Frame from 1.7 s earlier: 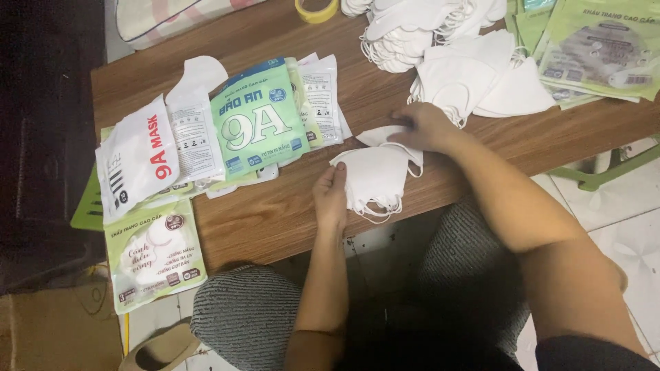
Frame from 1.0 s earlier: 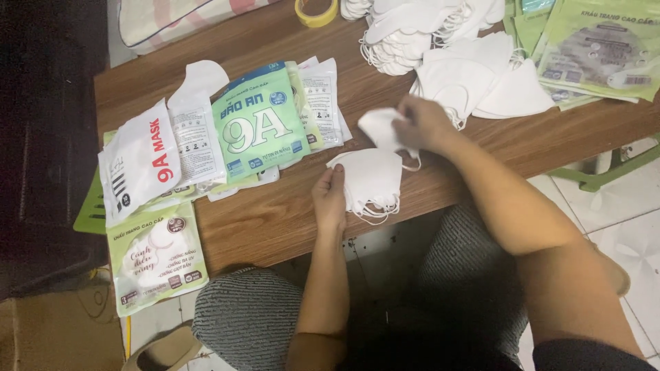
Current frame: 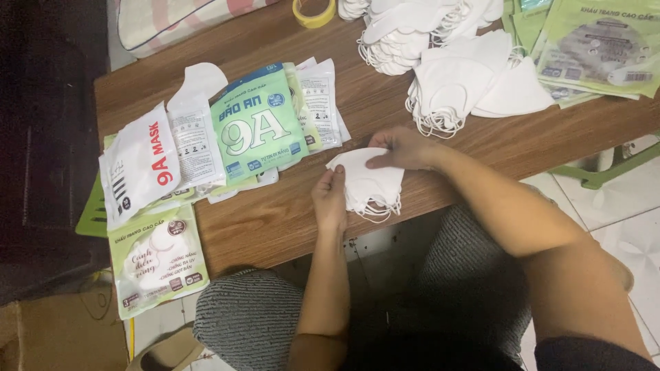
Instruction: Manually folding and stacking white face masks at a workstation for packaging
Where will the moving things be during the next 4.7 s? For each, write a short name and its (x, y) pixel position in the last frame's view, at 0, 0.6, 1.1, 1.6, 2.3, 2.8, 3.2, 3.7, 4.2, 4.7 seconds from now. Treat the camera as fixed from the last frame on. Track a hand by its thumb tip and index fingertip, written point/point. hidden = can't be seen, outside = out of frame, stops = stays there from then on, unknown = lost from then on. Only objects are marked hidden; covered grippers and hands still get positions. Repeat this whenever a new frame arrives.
stack of white face masks: (369, 183) (371, 180) (372, 181) (372, 181) (372, 181) (372, 181) (366, 184) (373, 188) (373, 186) (348, 183)
white folded face mask: hidden hidden (438, 81) (434, 86) (424, 101) (428, 90) (394, 145) (376, 173) (375, 176) (338, 179)
left hand: (343, 165)/(347, 163) (343, 170)/(343, 163) (342, 168)/(351, 167) (341, 167)/(349, 164) (341, 167)/(349, 166) (345, 166)/(347, 163) (344, 167)/(347, 164) (344, 165)/(347, 162) (349, 168)/(350, 163) (309, 168)/(310, 162)
right hand: (368, 166)/(368, 156) (443, 99)/(458, 69) (444, 100)/(459, 62) (447, 77)/(447, 70) (431, 99)/(431, 80) (442, 76)/(442, 72) (397, 126)/(391, 125) (375, 155)/(374, 157) (369, 160)/(370, 160) (363, 158)/(370, 141)

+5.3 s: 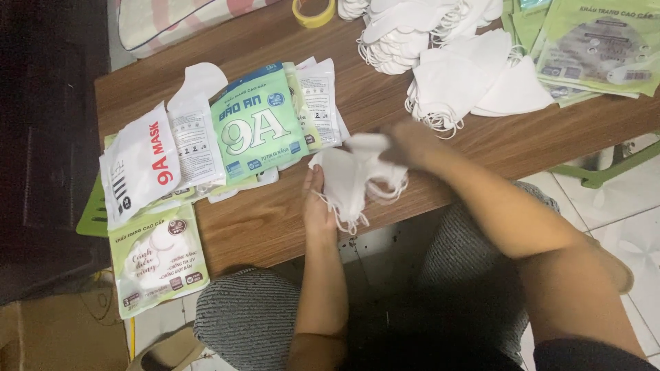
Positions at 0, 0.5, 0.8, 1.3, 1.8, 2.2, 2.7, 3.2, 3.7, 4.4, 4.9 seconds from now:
stack of white face masks: (342, 182) (365, 179) (365, 179) (367, 179) (370, 179) (370, 179) (369, 180) (368, 180) (360, 179) (369, 186) (370, 182)
white folded face mask: (340, 178) (365, 175) (365, 175) (367, 175) (370, 175) (370, 175) (369, 176) (368, 176) (358, 174) hidden hidden
white folded face mask: hidden hidden hidden hidden (435, 82) (430, 87) (427, 90) (422, 97) (399, 143) (371, 174) (371, 176)
left hand: (318, 165)/(321, 160) (335, 167)/(341, 166) (335, 167)/(342, 164) (338, 167)/(343, 163) (340, 167)/(346, 163) (340, 167)/(347, 164) (339, 167)/(347, 165) (341, 165)/(345, 163) (335, 166)/(340, 163) (337, 166)/(343, 160) (346, 167)/(345, 161)
right hand: (383, 157)/(383, 137) (448, 96)/(459, 76) (453, 92)/(464, 76) (455, 89)/(457, 80) (457, 91)/(458, 79) (436, 87)/(451, 77) (436, 76)/(438, 68) (425, 100)/(427, 83) (406, 132)/(398, 122) (369, 163)/(363, 155) (375, 153)/(368, 144)

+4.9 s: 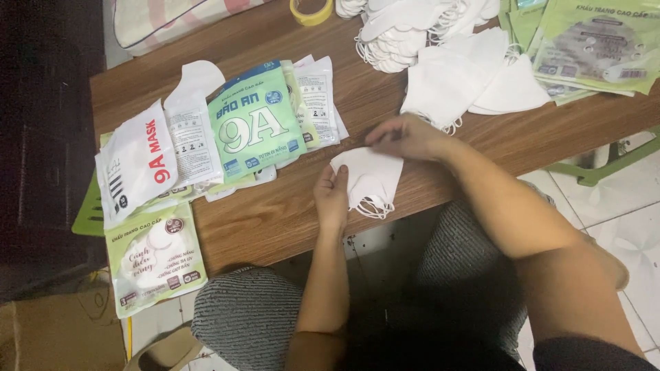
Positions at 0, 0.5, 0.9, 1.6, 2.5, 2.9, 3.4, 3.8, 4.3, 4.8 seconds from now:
white folded face mask: hidden (426, 92) (425, 92) (379, 163) (374, 176) (374, 175) hidden hidden hidden hidden
white folded face mask: hidden hidden hidden hidden (425, 91) (422, 95) (388, 158) (376, 177) stops
right hand: (374, 151)/(366, 142) (440, 97)/(448, 73) (446, 85)/(446, 80) (379, 141)/(376, 136) (440, 99)/(448, 73) (442, 89)/(443, 86) (386, 136)/(384, 132) (370, 159)/(371, 157) (369, 162)/(368, 159) (434, 102)/(446, 75)

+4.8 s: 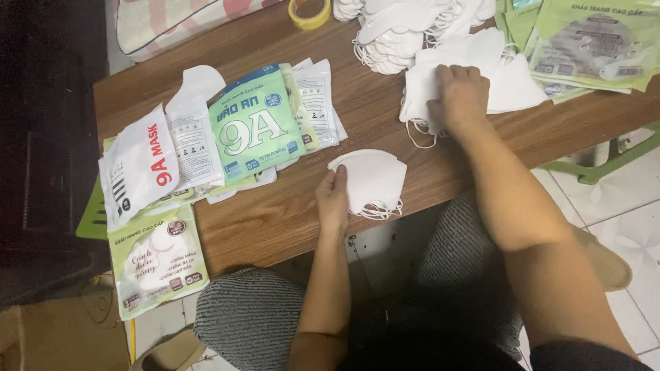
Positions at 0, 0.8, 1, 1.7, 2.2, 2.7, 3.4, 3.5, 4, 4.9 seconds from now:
stack of white face masks: (371, 181) (370, 181) (367, 183) (369, 195) (364, 197) (364, 196) (364, 190) (370, 187) (382, 177) (393, 154)
white folded face mask: (423, 95) (416, 98) (403, 129) (373, 186) (367, 189) (367, 188) (366, 184) (370, 181) (392, 124) (394, 149)
left hand: (342, 167)/(350, 163) (340, 168)/(347, 165) (339, 169)/(343, 168) (341, 172)/(343, 170) (334, 177)/(341, 172) (334, 177)/(341, 171) (338, 183)/(338, 173) (338, 181)/(340, 172) (354, 164)/(358, 151) (366, 142)/(366, 145)
right hand: (430, 105)/(441, 78) (434, 79)/(436, 77) (406, 110)/(406, 101) (365, 167)/(362, 164) (356, 167)/(357, 166) (354, 165)/(356, 164) (366, 171)/(366, 146) (380, 166)/(375, 144) (415, 110)/(411, 94) (439, 91)/(441, 66)

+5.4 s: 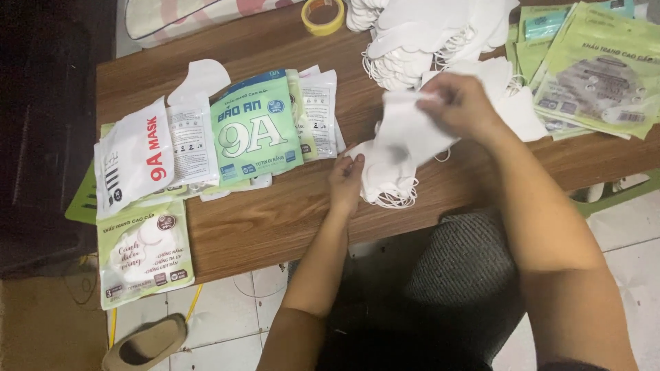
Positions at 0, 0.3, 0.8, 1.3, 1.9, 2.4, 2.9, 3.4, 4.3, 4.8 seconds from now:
stack of white face masks: (384, 178) (384, 182) (387, 182) (384, 183) (365, 190) (378, 187) (364, 192) (367, 192) (375, 193) (380, 188)
white folded face mask: (412, 126) (395, 161) (390, 172) (384, 178) hidden hidden hidden hidden hidden hidden
white folded face mask: hidden hidden hidden hidden hidden (399, 150) (394, 161) (387, 112) (380, 183) (380, 184)
left hand: (363, 150)/(363, 152) (357, 155)/(363, 153) (365, 157)/(367, 156) (350, 172)/(356, 161) (336, 176)/(341, 171) (351, 171)/(355, 167) (342, 172)/(349, 167) (344, 173)/(349, 166) (348, 171)/(357, 167) (354, 177)/(358, 170)
right hand: (421, 109)/(423, 97) (392, 138)/(391, 135) (385, 153)/(381, 149) (387, 145)/(388, 138) (405, 148)/(400, 125) (429, 99)/(431, 83) (385, 151)/(383, 134) (395, 97)/(402, 85) (370, 171)/(366, 162) (428, 109)/(422, 94)

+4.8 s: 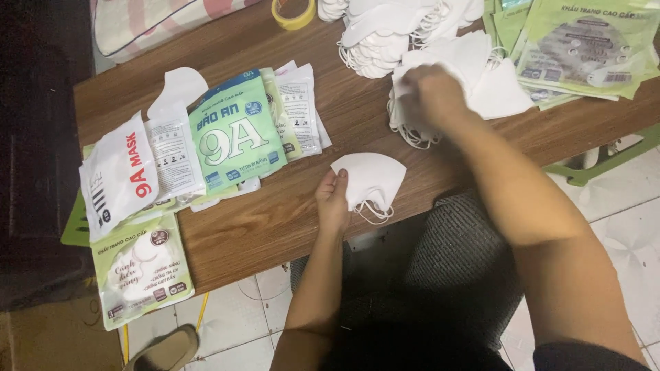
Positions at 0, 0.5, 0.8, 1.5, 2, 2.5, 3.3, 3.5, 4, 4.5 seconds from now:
white folded face mask: hidden (412, 97) (400, 102) (369, 172) (370, 173) (370, 173) (371, 172) (372, 173) (372, 173) (367, 176)
white folded face mask: hidden hidden hidden hidden hidden hidden (409, 96) (409, 96) (410, 97) (386, 126)
right hand: (410, 95)/(402, 80) (429, 86)/(424, 78) (402, 85)/(401, 81) (363, 160)/(360, 156) (359, 163)/(355, 158) (422, 95)/(424, 87) (426, 92)/(418, 82) (431, 87)/(420, 76) (435, 95)/(428, 85) (385, 112)/(381, 94)

